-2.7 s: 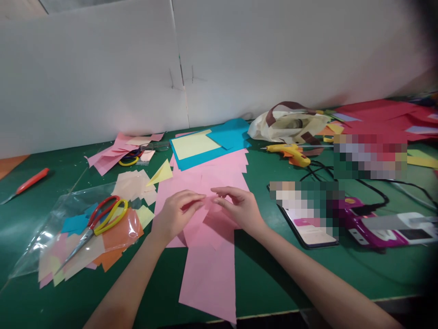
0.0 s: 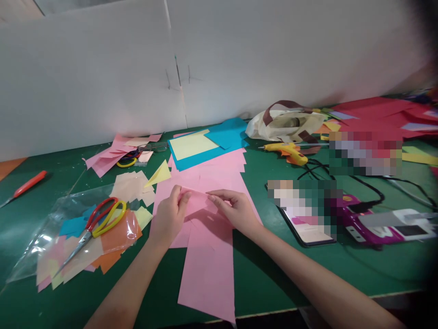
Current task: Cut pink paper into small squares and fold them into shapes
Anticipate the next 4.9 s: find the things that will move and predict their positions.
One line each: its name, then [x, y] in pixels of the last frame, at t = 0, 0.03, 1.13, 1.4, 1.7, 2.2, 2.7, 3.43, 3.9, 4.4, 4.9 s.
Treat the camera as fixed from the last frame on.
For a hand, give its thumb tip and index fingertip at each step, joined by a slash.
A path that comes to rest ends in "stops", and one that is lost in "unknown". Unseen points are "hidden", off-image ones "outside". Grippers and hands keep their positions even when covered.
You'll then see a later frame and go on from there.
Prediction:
creased pink paper square: [196, 203] [196, 203] [202, 213] [201, 210] [199, 214] [200, 215] [201, 211] [200, 214] [203, 217] stops
left hand: [189, 194]/[186, 200] [191, 195]/[189, 201] [198, 199]/[198, 204] [194, 197]/[194, 205] [197, 197]/[200, 205] [201, 197]/[202, 206] [201, 199]/[202, 203] [198, 194]/[199, 204] [197, 195]/[196, 203] [202, 209]/[205, 208] [205, 210]/[208, 211]
right hand: [210, 198]/[205, 196] [210, 199]/[204, 198] [209, 204]/[205, 209] [210, 202]/[205, 207] [208, 205]/[203, 211] [208, 204]/[203, 208] [211, 201]/[207, 203] [212, 199]/[206, 201] [213, 197]/[207, 198] [211, 205]/[206, 206] [211, 207]/[210, 211]

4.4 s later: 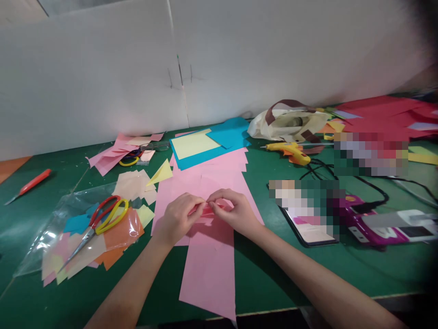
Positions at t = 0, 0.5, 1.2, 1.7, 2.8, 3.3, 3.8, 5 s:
creased pink paper square: [206, 212] [206, 215] [175, 192] [203, 209] [202, 197] [205, 209] [202, 223] [206, 218]
left hand: [203, 208]/[206, 206] [206, 209]/[209, 210] [159, 184]/[163, 184] [193, 203]/[200, 203] [194, 191]/[192, 194] [202, 203]/[194, 197] [199, 209]/[205, 195] [205, 204]/[205, 200]
right hand: [212, 204]/[208, 205] [212, 206]/[211, 210] [228, 186]/[226, 188] [211, 207]/[207, 200] [215, 197]/[213, 201] [216, 204]/[203, 188] [209, 202]/[208, 200] [213, 195]/[214, 196]

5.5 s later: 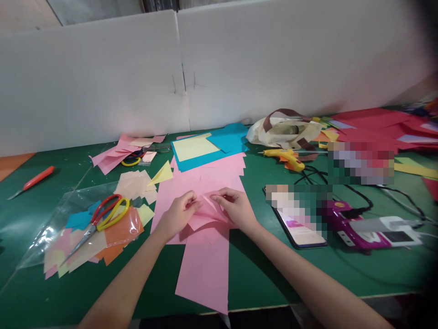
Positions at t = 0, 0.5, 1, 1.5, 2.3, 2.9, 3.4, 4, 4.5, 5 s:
creased pink paper square: [205, 213] [202, 219] [200, 217] [201, 214] [201, 215] [199, 205] [198, 196] [198, 193] [198, 192] [187, 196]
small pink paper offcut strip: hidden hidden hidden [213, 191] [216, 189] [220, 183] [232, 178] [124, 171] [134, 188] [134, 188]
scissors with red and yellow handles: [98, 223] [98, 223] [98, 223] [98, 223] [98, 223] [98, 223] [98, 223] [98, 223] [103, 220] [153, 162]
left hand: [200, 201]/[197, 209] [205, 203]/[206, 203] [202, 202]/[199, 207] [197, 197]/[190, 206] [196, 196]/[187, 207] [191, 192]/[176, 204] [187, 197]/[184, 185] [187, 198]/[192, 195] [193, 203]/[194, 193] [189, 204]/[193, 193]
right hand: [211, 196]/[212, 200] [208, 201]/[210, 202] [209, 200]/[210, 202] [216, 191]/[216, 196] [220, 189]/[217, 192] [223, 187]/[225, 198] [237, 182]/[234, 182] [116, 190]/[115, 184] [106, 228]/[107, 223] [161, 164]/[162, 168]

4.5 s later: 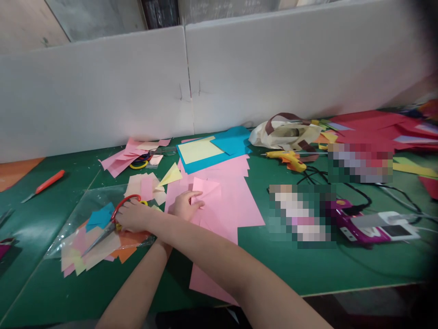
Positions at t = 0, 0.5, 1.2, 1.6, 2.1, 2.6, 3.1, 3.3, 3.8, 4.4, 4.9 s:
creased pink paper square: [206, 192] [196, 197] [205, 206] [209, 249] [198, 244] [210, 252] [211, 254] [213, 256] [197, 253] [196, 212] [188, 222]
long pink paper sheets: [220, 227] [220, 227] [220, 227] [217, 227] [217, 236] [216, 281] [216, 280] [216, 272] [204, 257] [192, 191] [185, 198]
scissors with red and yellow handles: [118, 219] [170, 164] [246, 182] stops
left hand: [202, 203]/[202, 193] [198, 204]/[201, 193] [188, 250]/[196, 247] [198, 273]/[200, 257] [196, 257]/[183, 231] [189, 267]/[181, 229] [194, 261]/[188, 243] [197, 268]/[199, 258] [189, 263]/[185, 243] [196, 231]/[182, 210] [189, 228]/[178, 213]
right hand: [120, 227]/[121, 223] [175, 165]/[175, 169] [234, 223]/[221, 201] [239, 301]/[230, 258] [221, 322]/[227, 272] [234, 319]/[237, 267] [237, 308]/[233, 268] [237, 305]/[237, 267] [220, 287]/[215, 255] [208, 234]/[204, 215] [201, 234]/[208, 210]

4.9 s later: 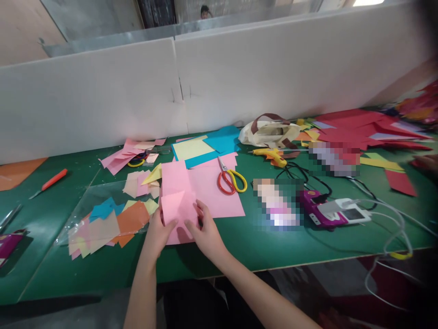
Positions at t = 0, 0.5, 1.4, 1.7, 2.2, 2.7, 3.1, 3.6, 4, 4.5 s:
creased pink paper square: [178, 212] [188, 226] [197, 173] [196, 176] [196, 180] [194, 180] [191, 176] [191, 176] [192, 178] [195, 183]
long pink paper sheets: [177, 192] [188, 207] [205, 162] [199, 164] [197, 165] [195, 162] [190, 160] [190, 159] [191, 160] [194, 164]
left hand: [179, 217]/[171, 205] [187, 232]/[179, 210] [206, 187]/[204, 180] [200, 183]/[201, 183] [198, 182]/[201, 195] [193, 179]/[196, 180] [191, 181]/[196, 183] [193, 185]/[192, 192] [193, 188]/[194, 192] [197, 190]/[188, 199]
right hand: [188, 221]/[196, 202] [198, 219]/[195, 208] [214, 166]/[215, 150] [210, 167]/[207, 163] [207, 173]/[207, 159] unknown

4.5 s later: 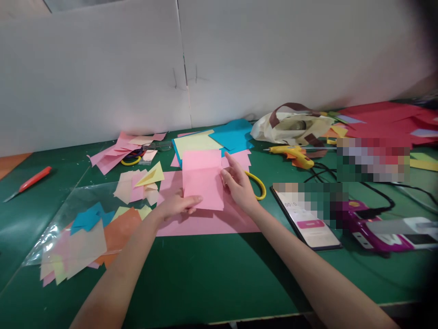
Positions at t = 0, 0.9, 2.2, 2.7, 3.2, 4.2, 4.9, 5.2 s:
creased pink paper square: [203, 188] [202, 186] [199, 184] [198, 188] [199, 188] [200, 183] [197, 178] [201, 182]
long pink paper sheets: [202, 164] [203, 163] [198, 161] [199, 165] [199, 164] [221, 169] [225, 164] [223, 162]
left hand: [205, 198]/[194, 210] [200, 192]/[201, 198] [194, 194]/[196, 200] [194, 196]/[194, 200] [198, 196]/[189, 202] [208, 193]/[204, 192] [192, 189]/[193, 190] [196, 192]/[197, 197]
right hand: [222, 172]/[221, 158] [217, 174]/[222, 185] [216, 180]/[214, 182] [215, 191]/[215, 177] [216, 179]/[210, 183] [211, 182]/[206, 180] [252, 158]/[292, 142] [207, 192]/[209, 172]

